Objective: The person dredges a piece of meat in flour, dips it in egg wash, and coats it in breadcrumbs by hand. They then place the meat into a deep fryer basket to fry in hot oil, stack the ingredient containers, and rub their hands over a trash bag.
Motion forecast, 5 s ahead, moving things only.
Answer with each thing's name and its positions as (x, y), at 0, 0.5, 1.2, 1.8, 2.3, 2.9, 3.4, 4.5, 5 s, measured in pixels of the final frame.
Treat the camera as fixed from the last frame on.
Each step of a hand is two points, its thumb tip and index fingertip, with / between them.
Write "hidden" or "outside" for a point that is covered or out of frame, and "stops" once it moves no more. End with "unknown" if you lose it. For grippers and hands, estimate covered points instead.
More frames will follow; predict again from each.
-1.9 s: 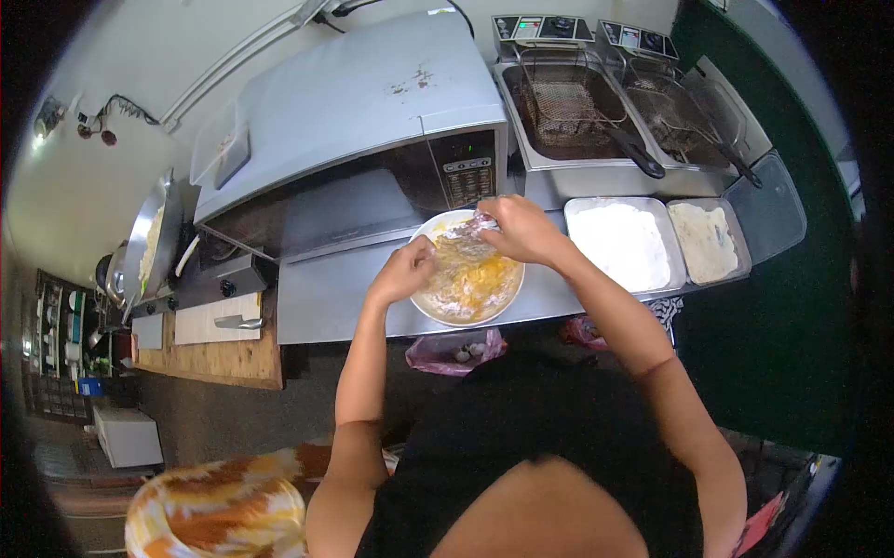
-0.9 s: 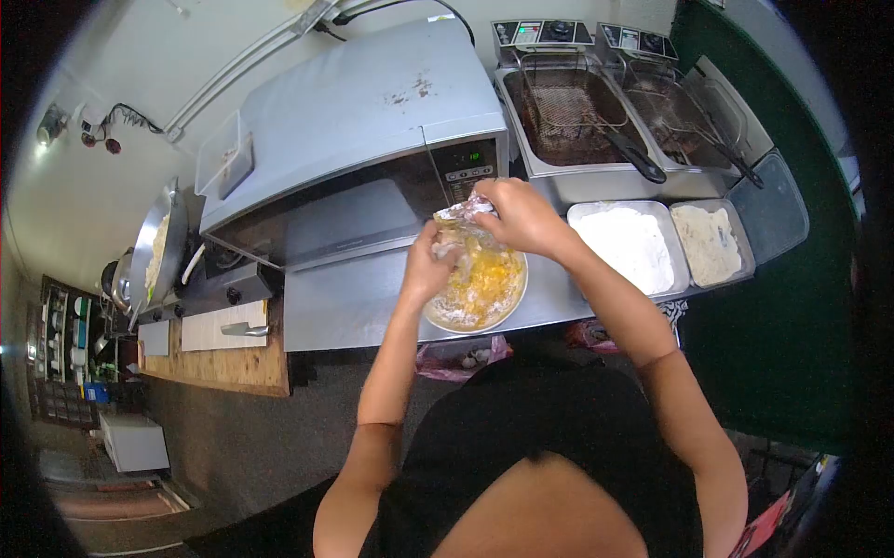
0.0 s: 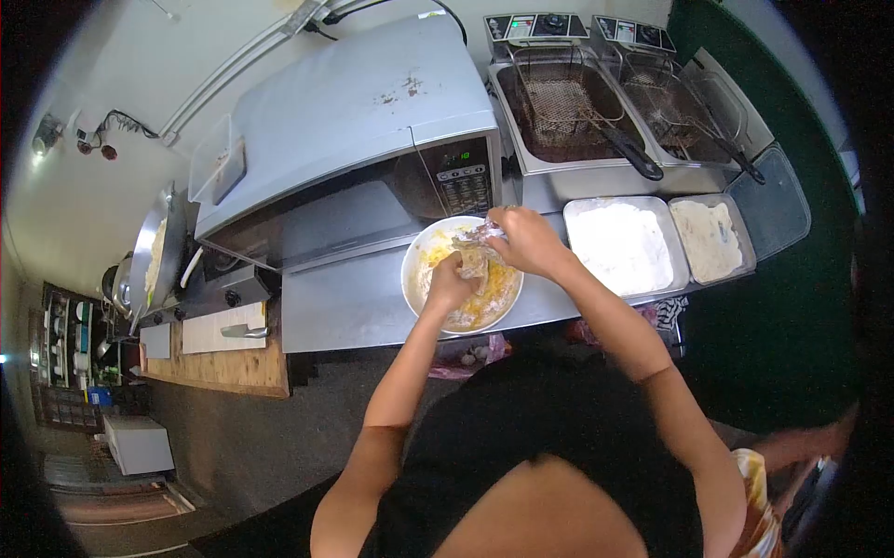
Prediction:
flat piece of coated meat: (474, 252) (476, 258) (481, 264) (464, 248) (455, 244) (441, 231) (493, 220) (760, 229) (747, 223)
left hand: (477, 277)/(469, 264) (479, 281)/(469, 274) (482, 286)/(475, 276) (432, 275)/(430, 263) (419, 272)/(416, 256) (393, 250)/(387, 234) (439, 231)/(433, 214) (733, 207)/(734, 198) (720, 199)/(721, 193)
right hand: (491, 240)/(494, 224) (494, 247)/(497, 231) (494, 243)/(496, 227) (486, 227)/(489, 212) (473, 218)/(471, 202) (461, 183)/(453, 162) (532, 173)/(522, 141) (786, 226)/(787, 216) (774, 225)/(774, 217)

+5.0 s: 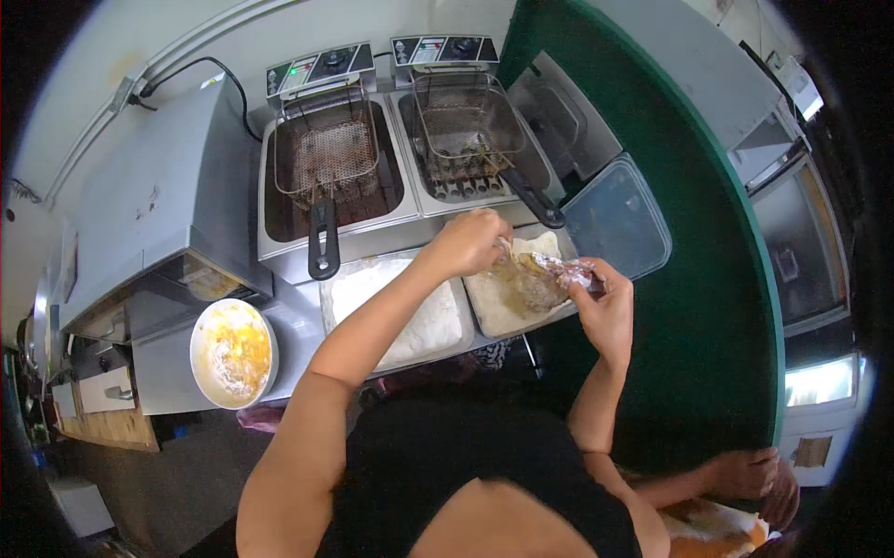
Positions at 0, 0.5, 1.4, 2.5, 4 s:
flat piece of coated meat: (532, 280) (519, 294) (513, 295) (510, 296) (505, 292)
left hand: (496, 250)/(502, 241) (511, 259)/(514, 256) (500, 275)/(499, 267) (495, 304)/(496, 292) (470, 265)/(475, 254)
right hand: (572, 282)/(575, 271) (559, 284)/(559, 279) (526, 268)/(519, 251) (497, 254)/(509, 239) (494, 255)/(493, 242)

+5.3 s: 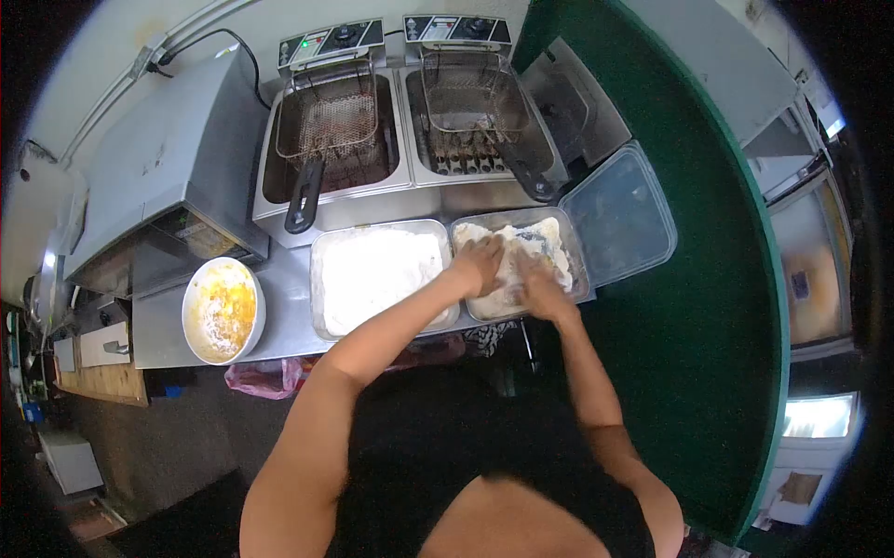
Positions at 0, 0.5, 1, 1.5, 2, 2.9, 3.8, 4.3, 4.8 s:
flat piece of coated meat: (503, 279) (509, 273) (505, 270) (519, 270) (513, 271) (516, 275) (510, 273) (524, 269) (531, 260)
left hand: (502, 281)/(497, 249) (481, 238)/(477, 235) (482, 236)/(481, 233) (514, 234)/(514, 228) (488, 266)/(500, 248) (465, 256)/(464, 248) (507, 307)/(497, 244) (530, 308)/(521, 258) (532, 273)/(524, 248)
right hand: (519, 290)/(519, 251) (538, 255)/(541, 237) (528, 250)/(524, 235) (547, 249)/(547, 244) (519, 294)/(527, 265) (473, 275)/(482, 240) (515, 281)/(518, 249) (549, 287)/(555, 255) (548, 253)/(547, 238)

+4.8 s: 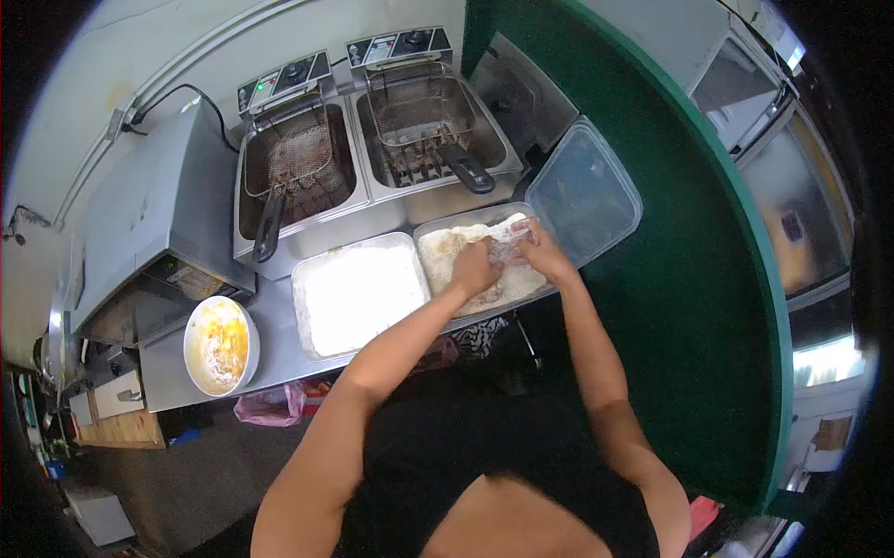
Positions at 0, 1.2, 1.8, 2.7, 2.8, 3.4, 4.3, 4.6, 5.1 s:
flat piece of coated meat: (499, 254) (482, 246) (514, 252) (477, 257) (486, 251) (485, 253) (486, 264) (485, 267) (491, 257)
left hand: (503, 267)/(492, 244) (482, 240)/(483, 223) (505, 241)/(503, 224) (434, 242)/(435, 225) (433, 241)/(436, 227) (433, 246)/(441, 228) (455, 264)/(461, 250) (461, 273)/(468, 256) (449, 258)/(462, 244)
right hand: (514, 244)/(512, 230) (492, 250)/(481, 234) (535, 243)/(520, 228) (493, 278)/(481, 257) (479, 291)/(463, 276) (443, 292)/(439, 288) (506, 243)/(498, 228) (510, 265)/(494, 245) (451, 303)/(445, 294)

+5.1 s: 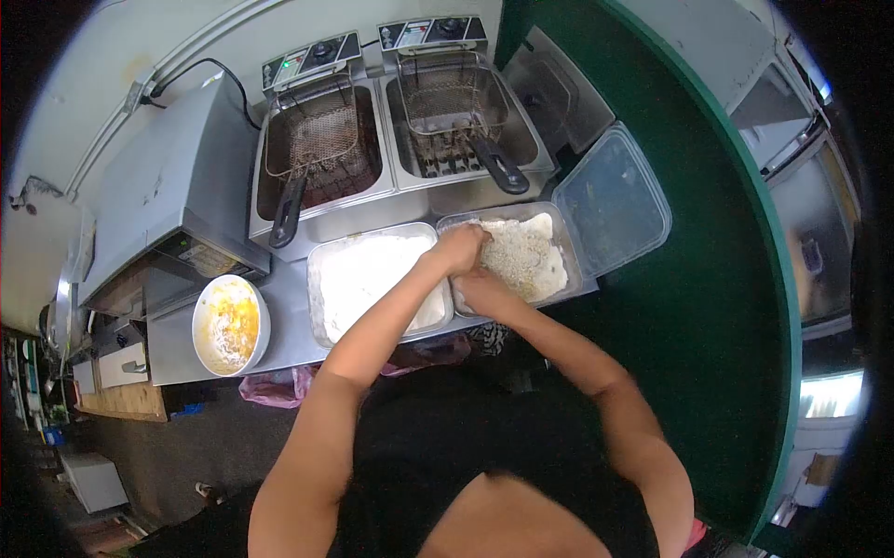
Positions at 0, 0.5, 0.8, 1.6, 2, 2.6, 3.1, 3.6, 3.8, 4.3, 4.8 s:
flat piece of coated meat: (514, 257) (506, 262) (506, 259) (502, 262) (496, 262) (502, 261) (499, 261) (517, 259) (527, 253) (552, 242) (553, 248)
left hand: (472, 254)/(486, 241) (471, 258)/(486, 246) (473, 260)/(485, 244) (496, 278)/(495, 240) (468, 244)/(465, 237) (458, 230)/(458, 229) (469, 229)/(468, 223) (500, 249)/(505, 231) (508, 246)/(512, 224) (541, 233)/(549, 214) (550, 228)/(559, 213)
right hand: (469, 300)/(464, 289) (532, 280)/(525, 273) (521, 291)/(517, 285) (503, 267)/(520, 237) (481, 271)/(491, 235) (473, 260)/(487, 227) (517, 245)/(524, 213) (535, 238)/(517, 222) (548, 245)/(538, 228) (568, 240)/(566, 225) (572, 249)/(575, 227)

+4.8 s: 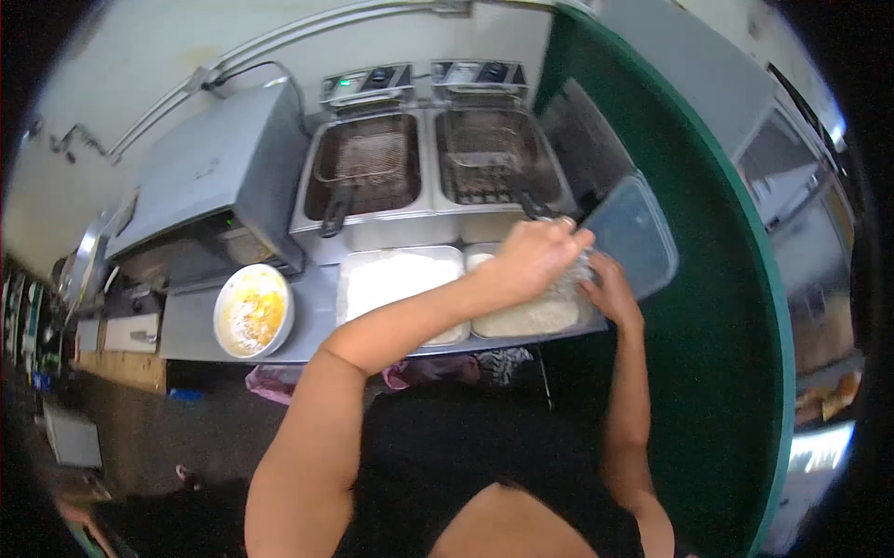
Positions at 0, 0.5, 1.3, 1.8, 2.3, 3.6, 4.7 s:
flat piece of coated meat: (567, 276) (567, 274) (391, 76) (334, 121) (340, 149) (367, 159) (354, 153)
left hand: (565, 253)/(575, 241) (573, 247)/(580, 230) outside (315, 78)/(317, 66) (315, 118)/(323, 105) (361, 115)/(362, 115) (358, 105)/(362, 97)
right hand: (585, 282)/(589, 262) (595, 290)/(600, 273) (472, 69)/(476, 55) (374, 117)/(377, 106) (377, 149)/(378, 141) (390, 109)/(392, 109) (486, 141)/(485, 115)

